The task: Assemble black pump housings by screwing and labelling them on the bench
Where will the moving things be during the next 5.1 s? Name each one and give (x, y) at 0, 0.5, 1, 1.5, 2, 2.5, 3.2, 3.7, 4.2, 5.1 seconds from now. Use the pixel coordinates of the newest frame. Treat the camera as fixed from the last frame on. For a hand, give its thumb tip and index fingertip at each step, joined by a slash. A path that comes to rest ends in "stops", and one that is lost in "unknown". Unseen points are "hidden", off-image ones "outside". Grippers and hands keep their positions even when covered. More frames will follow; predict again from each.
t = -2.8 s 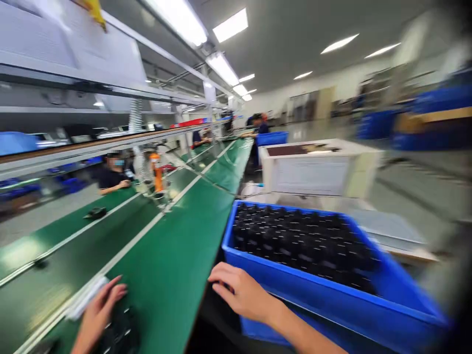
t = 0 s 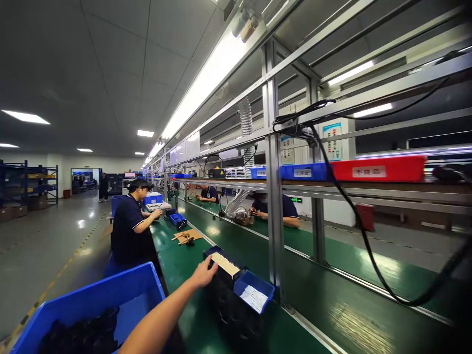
left hand: (219, 267)/(216, 260) outside/(239, 290) outside/(292, 345) unknown

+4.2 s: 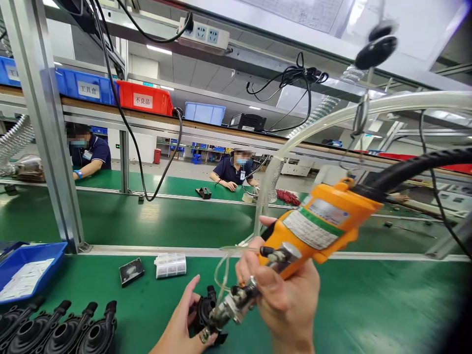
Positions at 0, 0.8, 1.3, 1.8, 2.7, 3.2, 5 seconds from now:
orange electric screwdriver: (302, 236) (247, 232) (266, 232) (284, 224) (248, 230) (298, 226) hidden
black pump housing: (207, 315) (201, 313) (208, 339) (212, 331) (210, 339) (204, 304) hidden
left hand: (214, 332)/(199, 276) (218, 331)/(207, 276) (219, 349)/(202, 277) outside/(212, 300) outside/(221, 322) (203, 309)/(193, 270) unknown
right hand: (244, 259)/(256, 224) (205, 257)/(225, 234) (229, 248)/(240, 222) (245, 236)/(250, 215) (210, 248)/(225, 233) (252, 235)/(266, 217) unknown

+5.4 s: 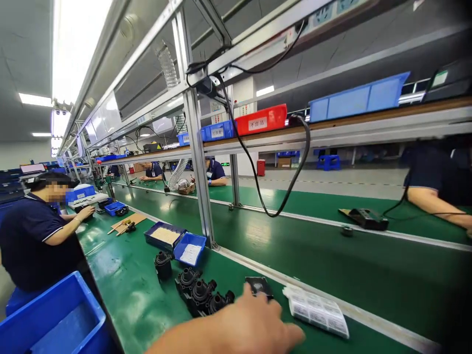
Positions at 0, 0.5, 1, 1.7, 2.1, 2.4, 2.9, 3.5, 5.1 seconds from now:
left hand: outside/(303, 346) outside outside outside outside outside outside outside outside

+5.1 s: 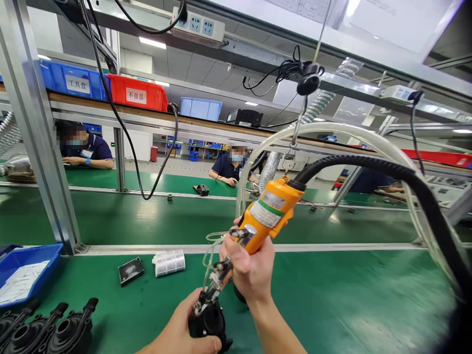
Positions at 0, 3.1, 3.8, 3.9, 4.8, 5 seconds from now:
orange electric screwdriver: (263, 219) hidden hidden (271, 221) (275, 215) (259, 220)
black pump housing: (208, 323) (236, 296) stops
black pump housing: (72, 332) (72, 332) (85, 329) (138, 321) (202, 316) (202, 314)
left hand: (219, 349)/(213, 300) (220, 330)/(192, 261) outside/(132, 281) outside/(158, 274) (204, 319)/(195, 275) (206, 319)/(195, 277)

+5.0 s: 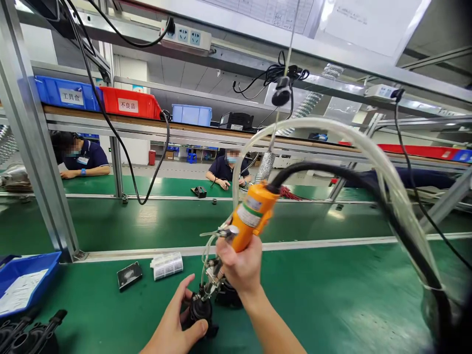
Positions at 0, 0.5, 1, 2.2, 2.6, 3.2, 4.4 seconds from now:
orange electric screwdriver: (247, 220) (247, 222) hidden (273, 221) hidden hidden (266, 221)
black pump housing: (198, 315) (200, 317) (203, 315) (205, 329) (206, 329) (206, 329) (195, 303)
left hand: (203, 320)/(193, 279) (204, 323)/(192, 280) (209, 327)/(196, 279) (218, 351)/(204, 282) (212, 348)/(205, 295) (214, 350)/(204, 300) (201, 313)/(193, 279)

